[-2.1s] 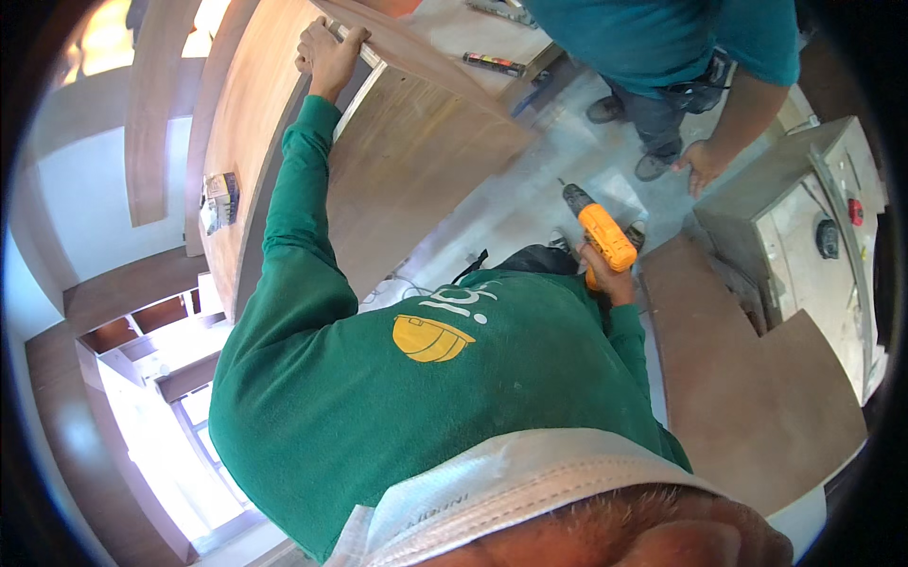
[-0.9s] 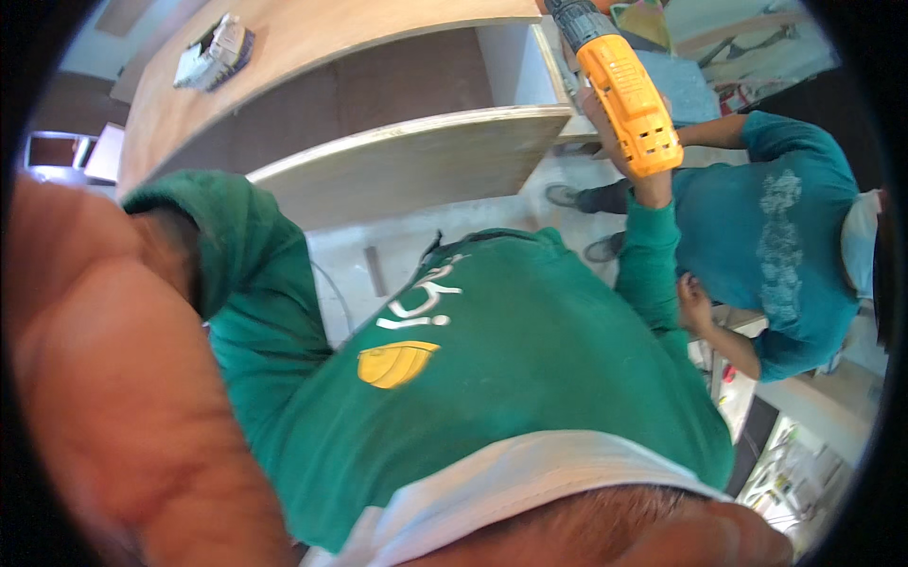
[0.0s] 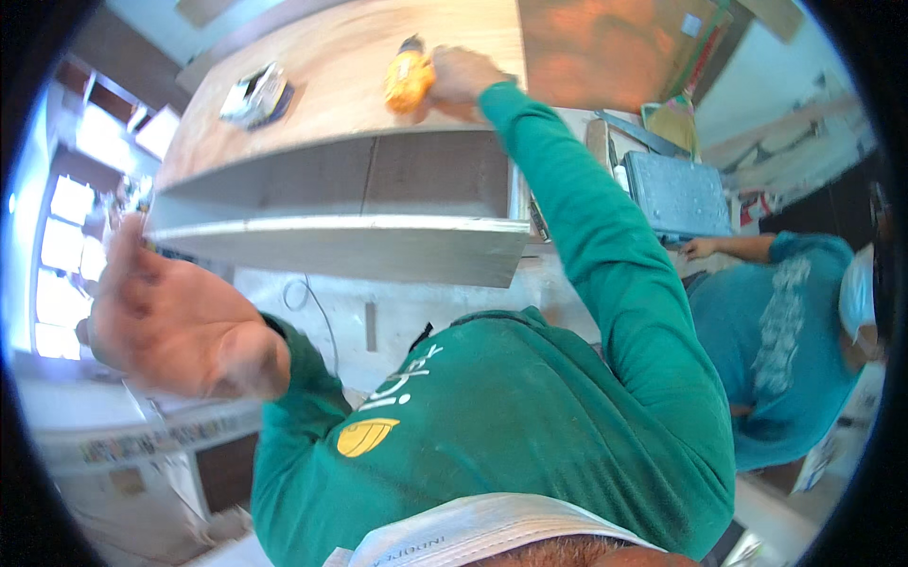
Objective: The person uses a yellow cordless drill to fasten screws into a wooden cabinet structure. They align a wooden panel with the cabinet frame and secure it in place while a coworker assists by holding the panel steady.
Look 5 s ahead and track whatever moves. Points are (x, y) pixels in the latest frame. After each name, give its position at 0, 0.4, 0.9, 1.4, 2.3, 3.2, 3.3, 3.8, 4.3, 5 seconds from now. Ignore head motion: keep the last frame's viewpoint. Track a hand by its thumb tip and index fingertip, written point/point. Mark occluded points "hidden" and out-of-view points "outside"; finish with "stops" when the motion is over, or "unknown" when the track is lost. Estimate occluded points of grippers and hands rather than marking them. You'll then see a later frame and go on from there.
left hand: (254, 348)/(125, 301) (376, 194)/(362, 165) (522, 197)/(502, 157) (483, 194)/(457, 170) (497, 197)/(467, 166) (495, 190)/(467, 154) (492, 196)/(464, 161) (513, 186)/(491, 149) (554, 225)/(517, 194) (552, 231)/(510, 200)
right hand: (434, 93)/(440, 72) (428, 110)/(432, 82) (523, 74)/(513, 71) outside (520, 4)/outside (513, 2)/outside (501, 12)/(495, 9) (523, 79)/(508, 79) (545, 59)/(537, 56) outside

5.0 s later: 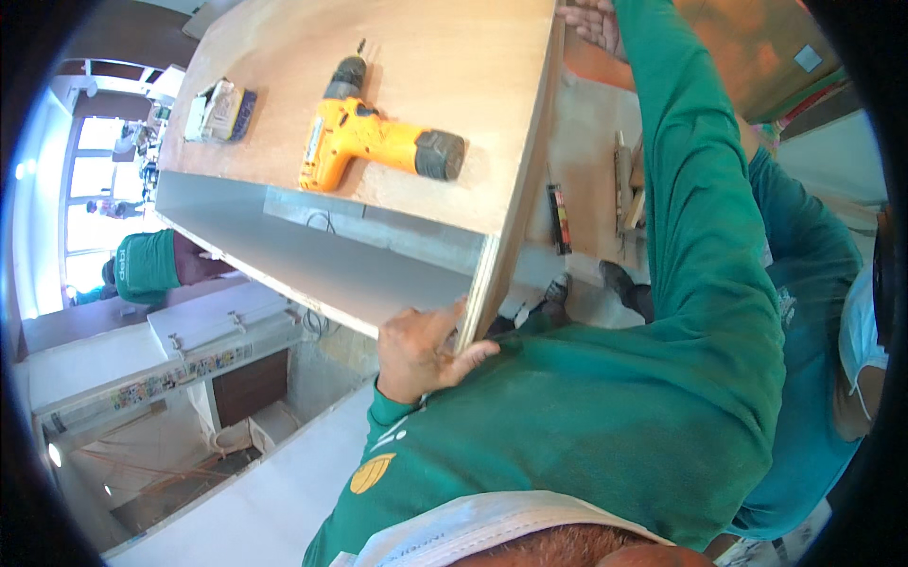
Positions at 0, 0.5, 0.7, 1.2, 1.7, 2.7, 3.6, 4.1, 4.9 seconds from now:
left hand: (496, 352)/(463, 300) (447, 157)/(453, 162) (450, 93)/(466, 98) (456, 93)/(476, 97) (467, 92)/(485, 98) (470, 132)/(487, 139) (499, 189)/(512, 189) (501, 146)/(523, 152) (493, 146)/(518, 161)
right hand: outside (530, 188)/(534, 162) (507, 248)/(517, 213) (506, 292)/(519, 239) (501, 307)/(512, 252) (505, 322)/(515, 265) (522, 303)/(529, 261) (519, 323)/(527, 284) (448, 338)/(440, 328)

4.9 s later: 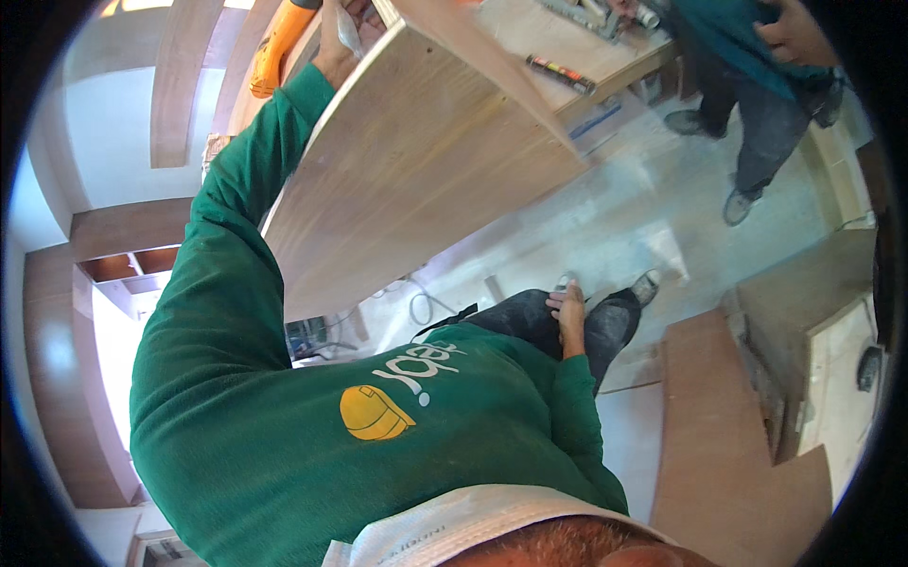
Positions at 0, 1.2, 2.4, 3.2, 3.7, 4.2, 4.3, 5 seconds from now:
left hand: outside (304, 4)/(339, 1) outside (235, 186)/(251, 192) (233, 163)/(264, 180) (276, 173)/(295, 175) (287, 179)/(307, 189) (248, 194)/(244, 185)
right hand: (573, 280)/(563, 283) (529, 303)/(519, 300) (596, 156)/(599, 143) (353, 1)/outside outside outside outside outside

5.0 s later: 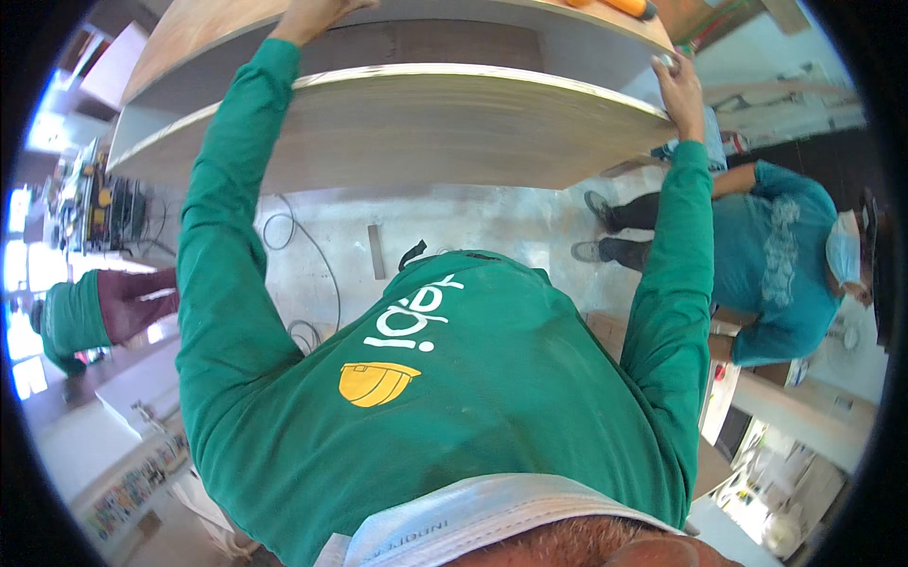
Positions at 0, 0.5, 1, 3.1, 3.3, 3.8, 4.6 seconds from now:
yellow cordless drill: (613, 4) (613, 4) (613, 4) outside outside (704, 45) (694, 165)
left hand: outside (352, 2)/outside (666, 12)/outside outside outside outside (631, 83)/(624, 52)
right hand: (654, 58)/(674, 54) (675, 57)/(691, 58) (677, 66)/(676, 61) (569, 5)/outside (566, 1)/outside (693, 46)/(697, 38) (677, 166)/(678, 160)

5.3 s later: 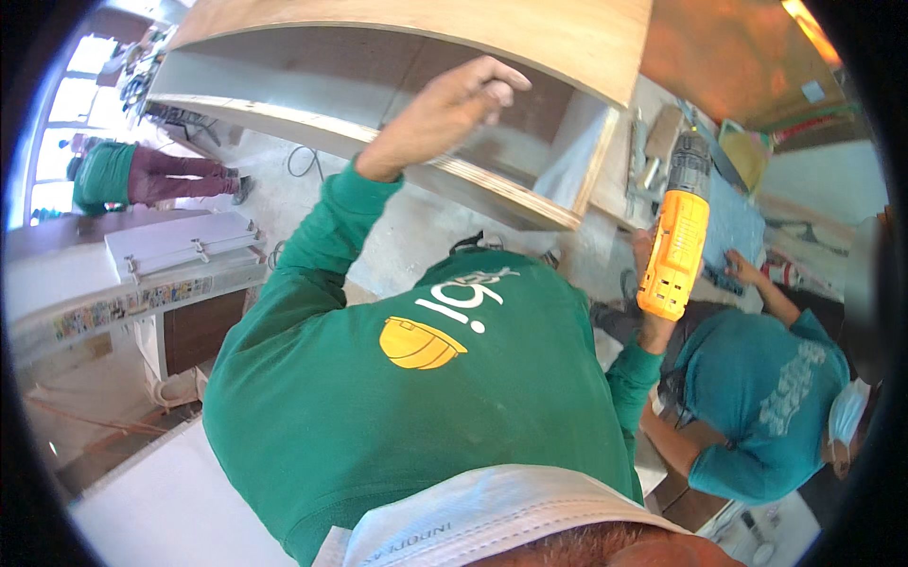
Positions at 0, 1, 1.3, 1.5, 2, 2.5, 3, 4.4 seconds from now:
yellow cordless drill: (677, 244) (801, 228) (836, 211) (831, 152) (683, 1) outside outside outside
left hand: (511, 95)/(529, 92) outside outside outside outside outside outside outside
right hand: (637, 236)/(650, 226) (746, 196)/(757, 171) (796, 162)/(803, 143) (805, 109)/(801, 93) unknown

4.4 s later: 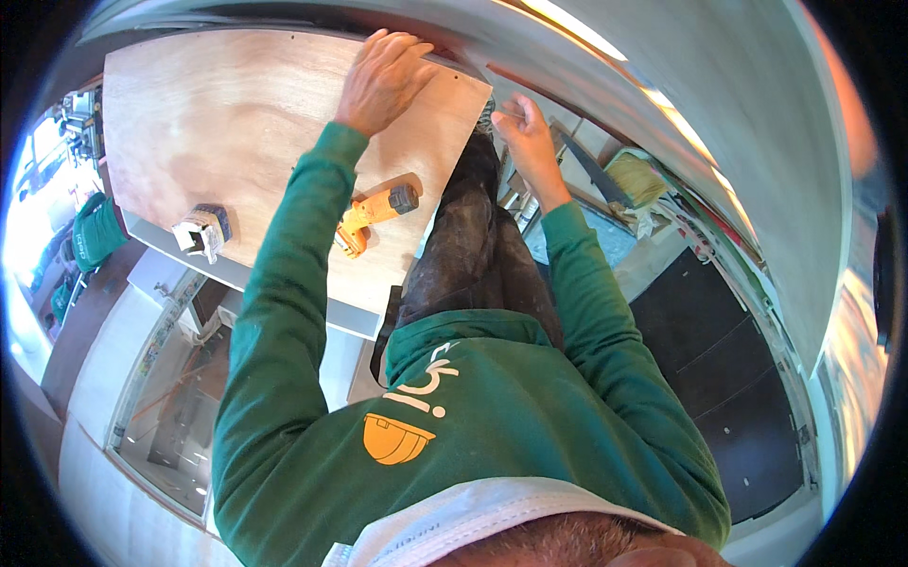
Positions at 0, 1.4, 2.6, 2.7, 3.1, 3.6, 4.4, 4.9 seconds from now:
yellow cordless drill: (360, 221) (360, 221) (360, 221) (360, 221) (360, 221) (347, 206) (334, 249) (348, 285)
left hand: (428, 72)/(425, 50) (188, 101)/(188, 104) (328, 248)/(315, 263) (327, 248)/(316, 262) (320, 252)/(310, 266) (313, 247)/(301, 261) (368, 259)/(366, 246) (384, 269)/(380, 261)
right hand: (492, 115)/(508, 96) (510, 90)/(500, 78) (456, 106)/(471, 68) (458, 100)/(476, 65) (413, 124)/(398, 68) (370, 203)/(348, 178) (370, 256)/(361, 239) (378, 287)/(373, 275)

